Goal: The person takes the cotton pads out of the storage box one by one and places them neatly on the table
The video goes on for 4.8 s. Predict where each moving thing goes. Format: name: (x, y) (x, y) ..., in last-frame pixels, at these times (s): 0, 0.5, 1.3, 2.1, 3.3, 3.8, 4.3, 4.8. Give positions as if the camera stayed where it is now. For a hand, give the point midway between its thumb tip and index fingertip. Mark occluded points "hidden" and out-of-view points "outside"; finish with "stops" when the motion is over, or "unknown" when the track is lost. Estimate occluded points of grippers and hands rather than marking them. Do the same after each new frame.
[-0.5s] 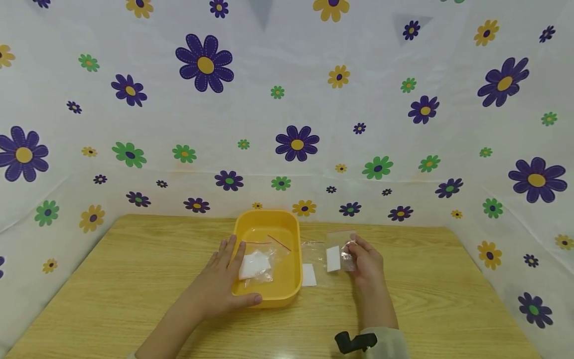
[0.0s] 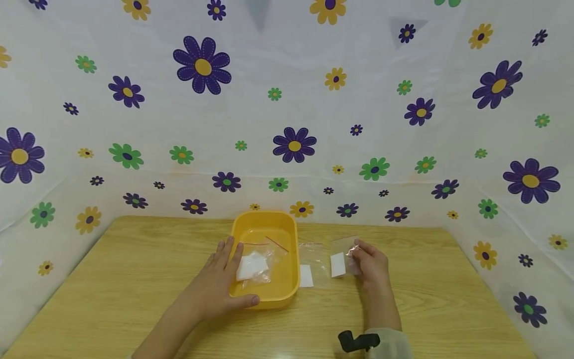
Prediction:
right hand: (341, 241) (346, 243) (321, 231) (280, 230) (270, 234) (264, 237) stops

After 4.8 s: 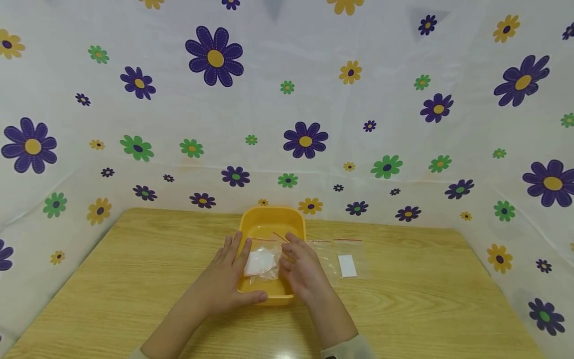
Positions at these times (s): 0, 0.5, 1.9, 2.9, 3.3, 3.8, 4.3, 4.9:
cotton pad in clear zip bag: (265, 261) (266, 258) (274, 254) (280, 259) (282, 257) (289, 254) (297, 270) (280, 277)
right hand: (275, 235) (273, 236) (278, 230) (277, 232) (280, 233) (289, 226) (283, 239) (268, 255)

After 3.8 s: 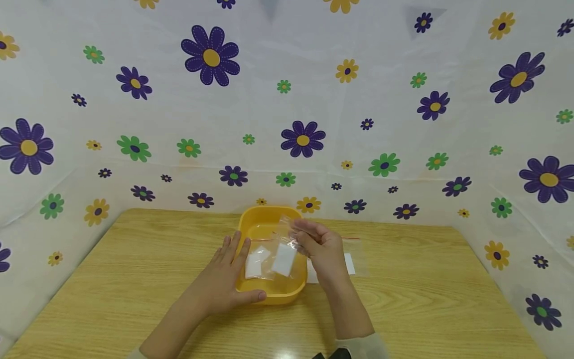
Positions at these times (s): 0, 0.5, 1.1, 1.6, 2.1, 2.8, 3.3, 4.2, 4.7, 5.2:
cotton pad in clear zip bag: (287, 253) (295, 268) (279, 276) (285, 271) (289, 268) (296, 254) (308, 248) (345, 248) (363, 246) (370, 248)
right hand: (287, 225) (281, 238) (266, 254) (275, 246) (281, 245) (294, 233) (307, 228) (341, 228) (361, 226) (365, 227)

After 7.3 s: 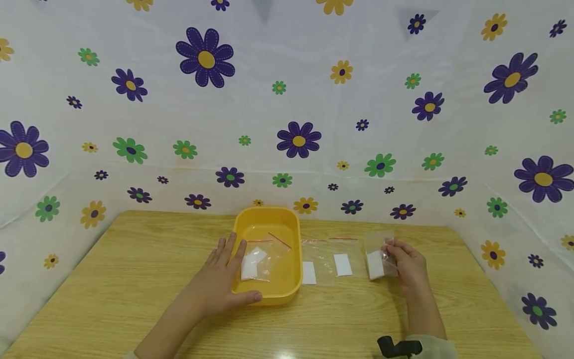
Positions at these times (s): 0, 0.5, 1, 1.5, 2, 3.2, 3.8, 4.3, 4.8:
right hand: (372, 238) (373, 242) (375, 245) (379, 246) (378, 246) (354, 234) (324, 234) (315, 234) (313, 234)

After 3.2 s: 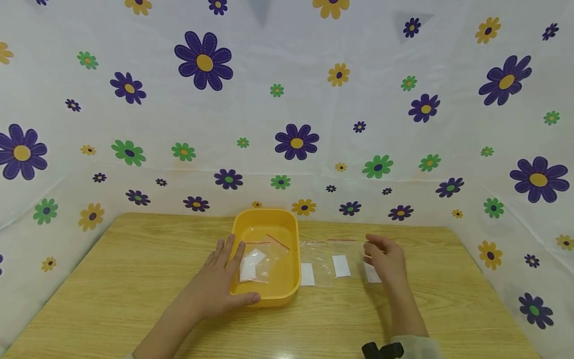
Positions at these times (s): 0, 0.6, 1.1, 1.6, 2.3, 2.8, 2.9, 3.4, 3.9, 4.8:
right hand: (352, 235) (322, 236) (313, 235) (311, 235) (308, 235) (308, 234) (308, 234) (306, 235) (305, 236) (296, 240)

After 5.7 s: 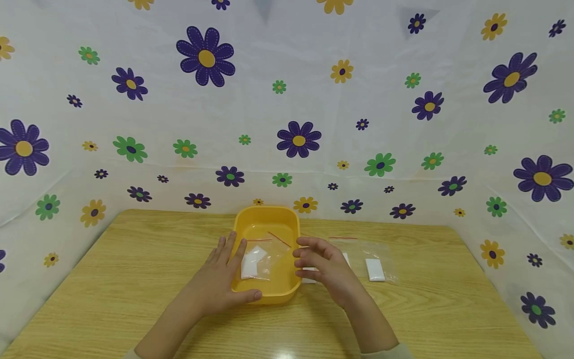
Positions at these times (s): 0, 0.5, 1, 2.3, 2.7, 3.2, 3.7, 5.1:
right hand: (289, 242) (287, 244) (282, 247) (258, 236) (255, 231) (252, 235) stops

